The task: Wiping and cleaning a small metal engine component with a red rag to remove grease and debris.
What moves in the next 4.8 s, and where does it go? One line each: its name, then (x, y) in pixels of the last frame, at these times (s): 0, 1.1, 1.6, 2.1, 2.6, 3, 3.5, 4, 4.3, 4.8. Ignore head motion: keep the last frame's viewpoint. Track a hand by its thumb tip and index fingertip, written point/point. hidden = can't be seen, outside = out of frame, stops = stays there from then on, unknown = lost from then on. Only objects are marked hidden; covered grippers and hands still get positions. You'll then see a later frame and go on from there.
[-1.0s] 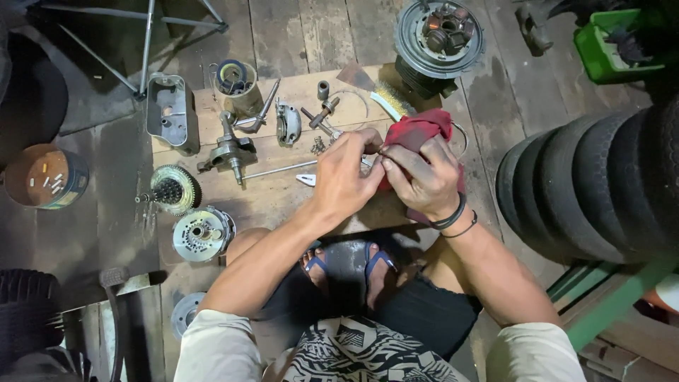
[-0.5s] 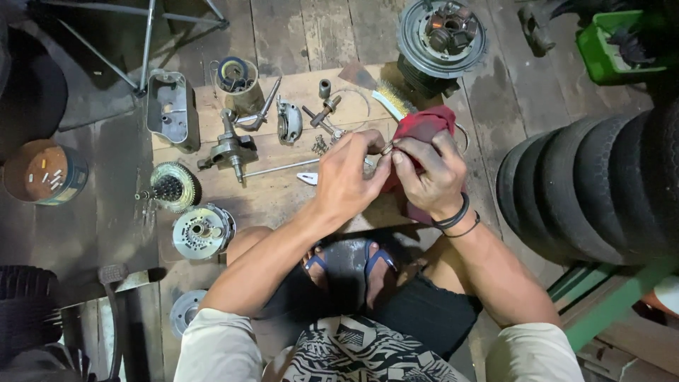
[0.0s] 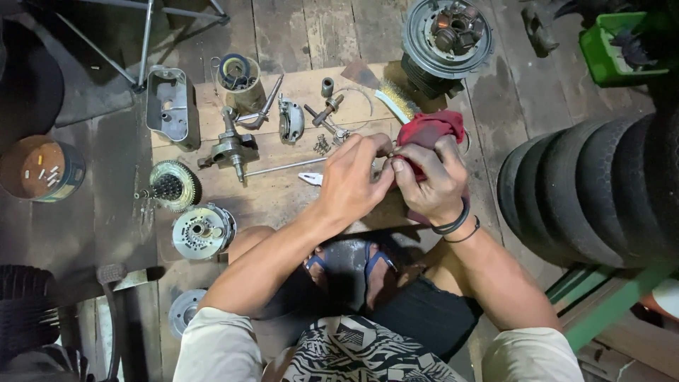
red rag: (426, 136) (417, 142) (417, 147) (412, 158) (414, 157) (413, 155) (420, 161) stops
small metal ring: (390, 155) (394, 154) (396, 152) (393, 149) (391, 141) (389, 152) (397, 158) (397, 152) (393, 158) (397, 151)
left hand: (389, 160)/(387, 149) (389, 161)/(392, 145) (392, 158)/(391, 142) (391, 157)/(392, 141) (391, 147)/(388, 132) (383, 158)/(385, 144) (398, 162)/(381, 150) (393, 156)/(397, 140) (390, 160)/(388, 158) (394, 156)/(386, 157)
right hand: (401, 158)/(399, 150) (397, 158)/(397, 157) (403, 156)/(403, 151) (417, 150)/(415, 147) (417, 138)/(423, 133) (394, 148)/(397, 144) (413, 153)/(413, 152) (405, 150)/(413, 146) (402, 151)/(409, 147) (406, 139)/(410, 137)

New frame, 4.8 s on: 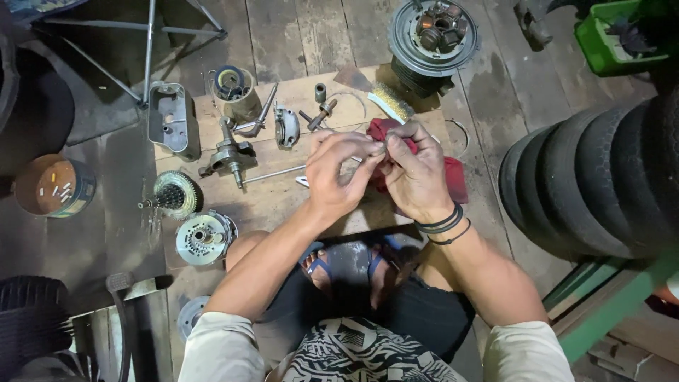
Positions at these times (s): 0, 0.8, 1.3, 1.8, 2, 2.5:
small metal ring: (382, 147) (377, 137) (376, 144) (381, 151) (384, 158) (381, 131)
left hand: (377, 152)/(370, 153) (373, 146)/(369, 141) (373, 153)/(374, 151) (380, 166)/(382, 163) (378, 170)/(383, 166) (373, 138)/(373, 131)

